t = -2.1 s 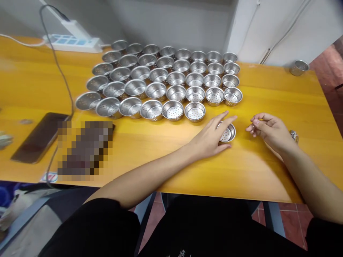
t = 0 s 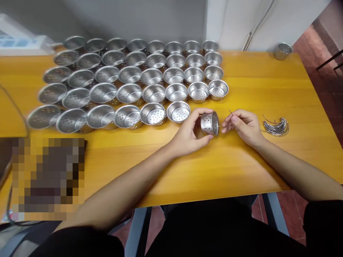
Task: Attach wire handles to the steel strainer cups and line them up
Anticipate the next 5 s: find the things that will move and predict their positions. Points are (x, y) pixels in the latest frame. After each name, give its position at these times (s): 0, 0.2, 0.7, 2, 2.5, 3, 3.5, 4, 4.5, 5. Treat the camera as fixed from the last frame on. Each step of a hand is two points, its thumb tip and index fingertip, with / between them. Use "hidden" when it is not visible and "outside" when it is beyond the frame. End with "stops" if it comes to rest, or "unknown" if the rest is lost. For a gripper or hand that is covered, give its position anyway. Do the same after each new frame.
perforated steel strainer cup: (210, 124) (208, 120) (208, 122) (211, 124) (214, 127) (215, 129) stops
thin curved wire handle: (227, 120) (225, 121) (221, 128) (221, 130) hidden hidden hidden hidden hidden hidden
left hand: (215, 138)/(212, 113) (213, 136)/(211, 110) (212, 138)/(212, 109) (214, 142)/(215, 113) (215, 144)/(217, 116) (216, 147)/(219, 120) stops
right hand: (231, 118)/(227, 123) (231, 119)/(227, 127) (227, 126)/(225, 137) (224, 128)/(226, 139) (223, 128)/(233, 139) (221, 129)/(234, 139) (221, 128)/(234, 140) (222, 130)/(234, 140) (220, 132)/(235, 139) (221, 128)/(234, 139)

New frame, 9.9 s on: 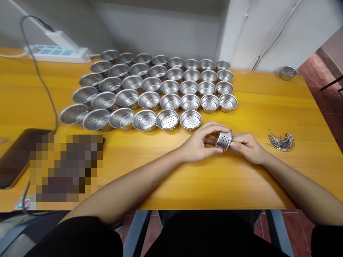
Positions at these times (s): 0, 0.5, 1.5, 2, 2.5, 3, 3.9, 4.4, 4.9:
right hand: (228, 144)/(239, 154) (229, 145)/(238, 154) (229, 144)/(232, 154) (229, 145)/(228, 155) (229, 142)/(234, 154) (228, 144)/(233, 154) (227, 143)/(236, 154) (227, 145)/(239, 155) (228, 146)/(238, 156)

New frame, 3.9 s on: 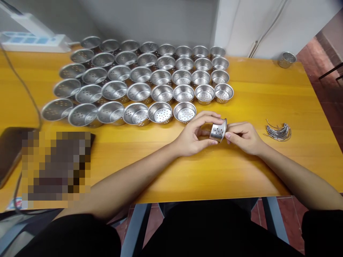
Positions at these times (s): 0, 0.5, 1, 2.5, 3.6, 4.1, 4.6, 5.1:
thin curved wire handle: hidden hidden hidden (236, 120) hidden hidden hidden (228, 123)
left hand: (218, 146)/(221, 123) (219, 149)/(223, 126) (219, 150)/(223, 126) (220, 152)/(225, 124) (220, 151)/(225, 123) (220, 150)/(225, 122) (223, 151)/(226, 123) (221, 142)/(219, 117)
right hand: (222, 135)/(232, 146) (223, 137)/(235, 147) (224, 138)/(234, 147) (230, 129)/(229, 129) (224, 130)/(227, 137) (225, 129)/(227, 135) (227, 128)/(231, 134) (231, 124)/(230, 122)

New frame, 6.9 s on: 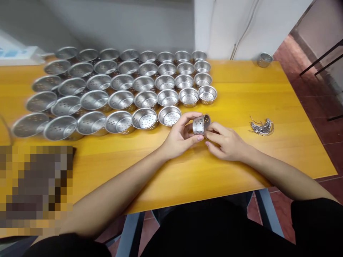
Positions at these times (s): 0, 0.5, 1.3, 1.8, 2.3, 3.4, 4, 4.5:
perforated steel strainer cup: (202, 125) (202, 127) (248, 66) (254, 59) stops
perforated steel strainer cup: (170, 116) (170, 116) (170, 116) (170, 116) (170, 116) (170, 116) (188, 125) (198, 130)
left hand: (205, 140)/(200, 117) (206, 142)/(198, 120) (207, 140)/(205, 118) (204, 139)/(206, 123) (205, 141)/(209, 126) (211, 153)/(212, 155) (214, 159)/(216, 142) (212, 145)/(199, 112)
right hand: (208, 141)/(203, 140) (206, 139)/(203, 139) (249, 74)/(247, 74) (256, 62)/(254, 62) unknown

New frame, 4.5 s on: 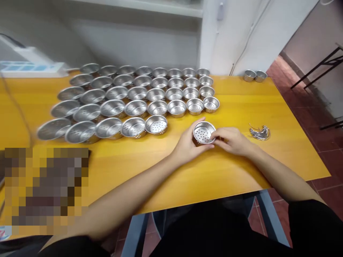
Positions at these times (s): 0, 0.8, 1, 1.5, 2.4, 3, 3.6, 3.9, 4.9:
thin curved wire handle: hidden hidden hidden (253, 126) (255, 121) (256, 117) (258, 117) (256, 118) (222, 131)
left hand: (216, 146)/(204, 118) (211, 143)/(206, 125) (211, 144)/(206, 126) (211, 144)/(206, 126) (212, 145)/(207, 126) (212, 146)/(208, 126) (210, 144)/(207, 124) (209, 145)/(205, 125) (209, 142)/(204, 121)
right hand: (213, 140)/(208, 139) (250, 125)/(251, 129) (252, 123)/(251, 125) (258, 126)/(256, 128) unknown

